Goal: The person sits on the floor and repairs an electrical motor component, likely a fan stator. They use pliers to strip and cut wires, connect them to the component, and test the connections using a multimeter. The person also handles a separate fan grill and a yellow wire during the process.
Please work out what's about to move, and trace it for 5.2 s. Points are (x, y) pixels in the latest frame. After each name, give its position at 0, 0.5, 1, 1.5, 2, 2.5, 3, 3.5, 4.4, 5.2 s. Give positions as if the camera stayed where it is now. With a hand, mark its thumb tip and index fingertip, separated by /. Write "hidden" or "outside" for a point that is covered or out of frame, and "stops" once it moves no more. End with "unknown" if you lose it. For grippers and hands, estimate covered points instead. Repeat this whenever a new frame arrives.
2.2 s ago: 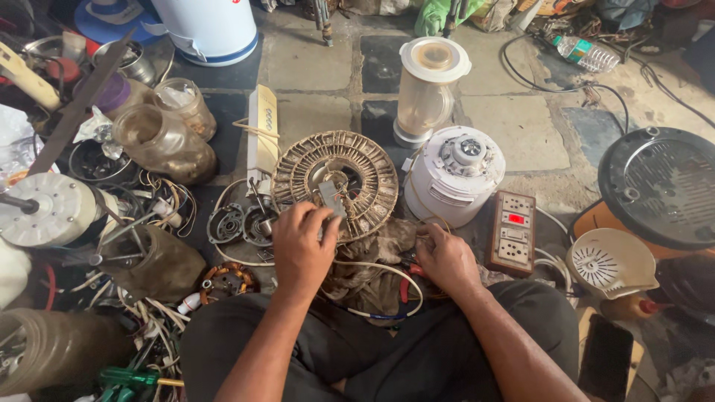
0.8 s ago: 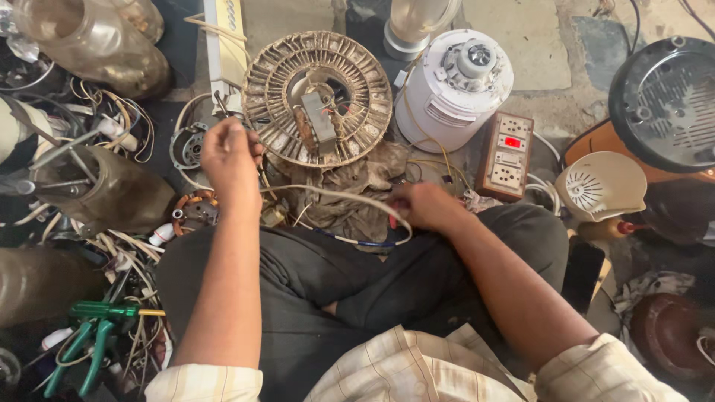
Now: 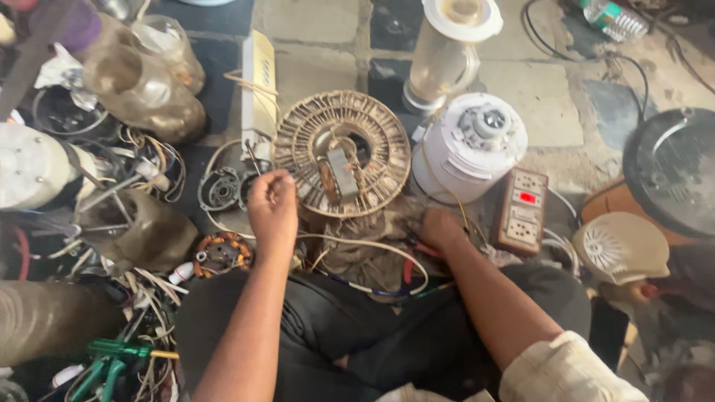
red-handled wire stripper: (414, 256) (414, 256) (414, 256) (414, 256) (416, 233) (413, 232) (414, 242) (437, 212) (462, 209) (405, 180)
dirty brown rag: (369, 248) (369, 248) (372, 242) (403, 219) (371, 247) stops
white power cable: (374, 245) (377, 242) (377, 242) (394, 247) (358, 240) stops
left hand: (289, 180)/(286, 174) (330, 181)/(314, 158) (310, 177)/(299, 162) (381, 232)/(375, 214) (393, 236)/(385, 227) (374, 222)/(365, 222) (355, 214)/(350, 213) (404, 236)/(398, 219) (338, 163)/(341, 152) (362, 158)/(358, 151)
right hand: (408, 227)/(429, 226) (411, 232)/(430, 223) (411, 230)/(426, 221) (438, 227)/(444, 220) (418, 247)/(415, 231) (415, 241)/(416, 216) (424, 244)/(428, 240) (451, 225)/(447, 222) (437, 229)/(443, 217) (407, 201)/(426, 157)

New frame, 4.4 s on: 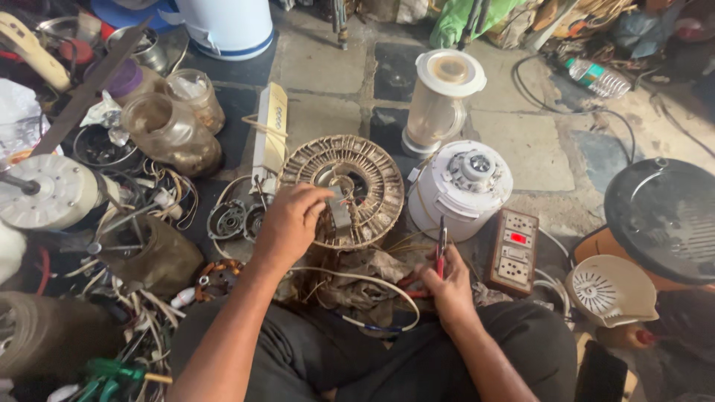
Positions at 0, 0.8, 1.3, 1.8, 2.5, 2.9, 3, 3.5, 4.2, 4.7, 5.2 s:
red-handled wire stripper: (441, 248) (372, 216) (343, 205) (352, 205) (354, 206) (355, 210) (354, 209) (468, 184) (415, 215) (371, 199) (360, 200)
left hand: (326, 203)/(329, 193) (349, 199)/(346, 193) (351, 204)/(347, 196) (354, 203)/(350, 194) (350, 199)/(347, 193) (351, 199)/(347, 193) (350, 198)/(347, 192) (347, 201)/(344, 199) (353, 202)/(349, 192) stops
right hand: (420, 267)/(427, 256) (391, 240)/(408, 199) (379, 232)/(385, 185) (382, 231)/(388, 196) (382, 230)/(392, 196) (374, 236)/(387, 208) (372, 236)/(388, 208) (515, 156)/(495, 167) (417, 230)/(436, 204) (396, 223)/(396, 174) (388, 228)/(383, 178)

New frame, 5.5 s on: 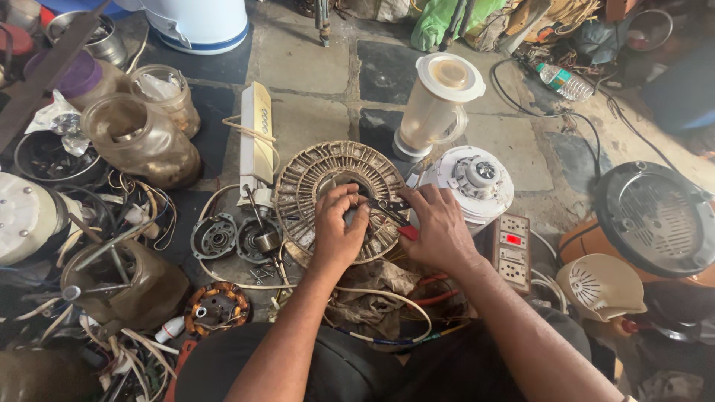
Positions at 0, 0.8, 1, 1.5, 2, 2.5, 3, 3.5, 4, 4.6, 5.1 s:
red-handled wire stripper: (398, 217) (399, 219) (447, 198) (457, 255) (439, 257) (416, 224) (396, 226) (396, 225) (526, 151) (439, 248) (416, 244)
left hand: (365, 209)/(364, 203) (365, 209)/(363, 205) (364, 209)/(364, 206) (335, 198)/(333, 188) (369, 220)/(369, 211) (366, 214)/(362, 210) (367, 218)/(362, 212) (365, 216)/(360, 210) (366, 216)/(359, 204) (370, 221)/(390, 212) (382, 219)/(379, 212)
right hand: (403, 237)/(402, 191) (406, 233)/(406, 202) (432, 204)/(430, 182) (456, 262)/(464, 230) (436, 273)/(449, 234) (415, 242)/(424, 190) (400, 246)/(402, 194) (402, 242)/(404, 205) (494, 179)/(512, 136) (430, 264)/(440, 226) (414, 263)/(426, 217)

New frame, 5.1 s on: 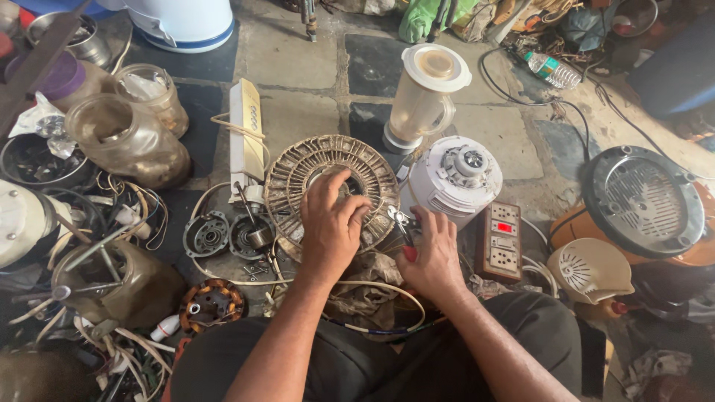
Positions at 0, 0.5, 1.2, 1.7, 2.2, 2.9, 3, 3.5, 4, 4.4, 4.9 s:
red-handled wire stripper: (406, 233) (385, 222) (388, 223) (437, 255) (412, 253) (418, 262) (418, 264) (423, 272) stops
left hand: (370, 209)/(366, 203) (361, 206)/(358, 199) (359, 205)/(354, 201) (312, 195)/(298, 173) (277, 247)/(276, 244) (351, 330)/(351, 325) (369, 350)/(368, 337) (374, 342)/(363, 340) (384, 334)/(384, 324) (417, 300)/(417, 282) (413, 270)/(410, 259)
right hand: (404, 253)/(414, 206) (384, 241)/(397, 193) (390, 238)/(400, 209) (433, 268)/(427, 223) (404, 266)/(421, 234) (404, 269)/(399, 260) (401, 285)/(401, 268) (442, 266)/(443, 250) (458, 267)/(467, 245) (435, 249)/(435, 237) (439, 265)/(426, 260)

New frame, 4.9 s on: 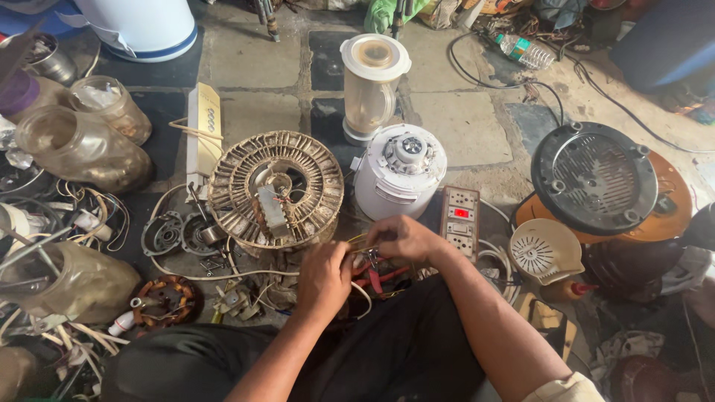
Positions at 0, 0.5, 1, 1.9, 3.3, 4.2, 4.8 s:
yellow wire: (360, 242) (345, 238) (370, 250) (238, 314) (223, 307) (265, 314) (279, 347)
left hand: (353, 257)/(348, 247) (309, 277)/(305, 274) (328, 293)/(330, 280) (219, 348)/(221, 340) (183, 325)/(193, 347) (218, 302)/(236, 284) (130, 331)/(135, 348)
right hand: (382, 252)/(371, 248) (383, 216)/(387, 209) (395, 207)/(389, 207) (371, 236)/(371, 233) (450, 138)/(429, 145) (268, 319)/(263, 320) (384, 291)/(386, 267)

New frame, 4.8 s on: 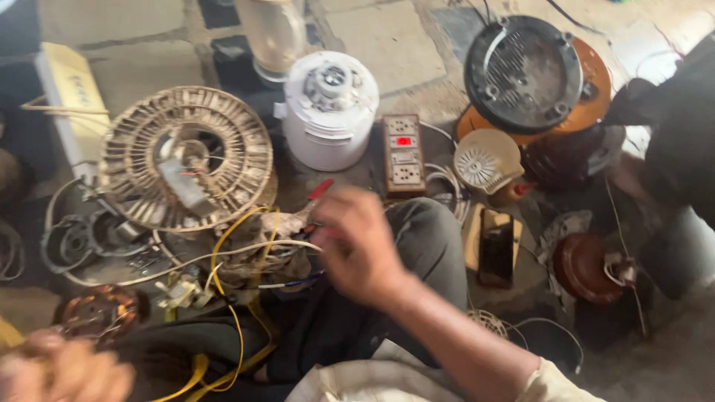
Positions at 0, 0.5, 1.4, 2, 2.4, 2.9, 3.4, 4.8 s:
yellow wire: (229, 324) (215, 343) (192, 376) (237, 316) (241, 319) (262, 255) (290, 215) (295, 285)
right hand: (325, 239)/(319, 213) (424, 171)/(424, 157) (346, 250)/(334, 245) (350, 207)/(353, 201) (347, 199)/(342, 187) (307, 239)/(305, 227) (388, 156)/(398, 160) (552, 135)/(558, 135)

